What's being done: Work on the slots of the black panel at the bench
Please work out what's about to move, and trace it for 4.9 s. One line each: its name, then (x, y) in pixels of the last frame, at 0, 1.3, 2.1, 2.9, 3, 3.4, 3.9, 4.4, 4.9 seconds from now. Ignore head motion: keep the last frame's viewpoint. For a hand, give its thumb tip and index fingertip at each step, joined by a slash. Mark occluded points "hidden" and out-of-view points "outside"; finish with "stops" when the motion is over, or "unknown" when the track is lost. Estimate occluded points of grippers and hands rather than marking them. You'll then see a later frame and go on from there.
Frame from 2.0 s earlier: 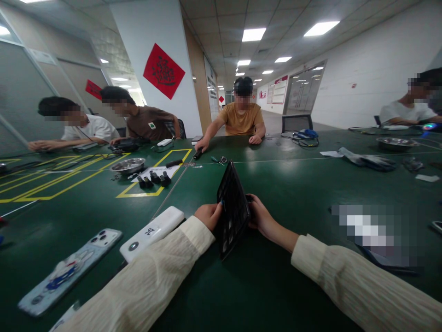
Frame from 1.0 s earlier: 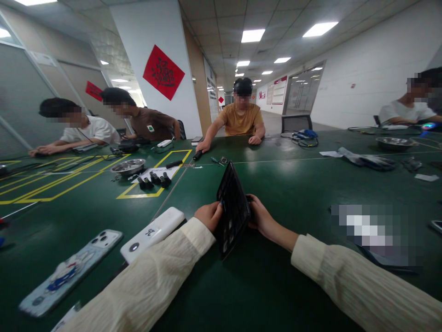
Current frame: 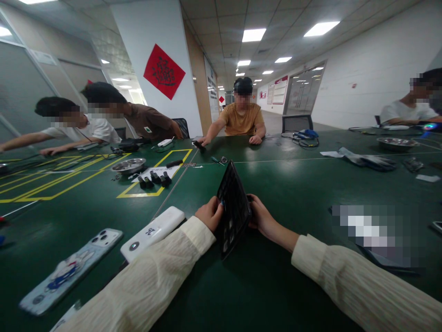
left hand: (222, 204)/(221, 211) (222, 206)/(220, 218) (222, 203)/(222, 215) (222, 205)/(218, 222) (222, 205)/(218, 222) (223, 203)/(220, 218) (222, 203)/(219, 221) (223, 202)/(219, 221) (223, 203)/(221, 216)

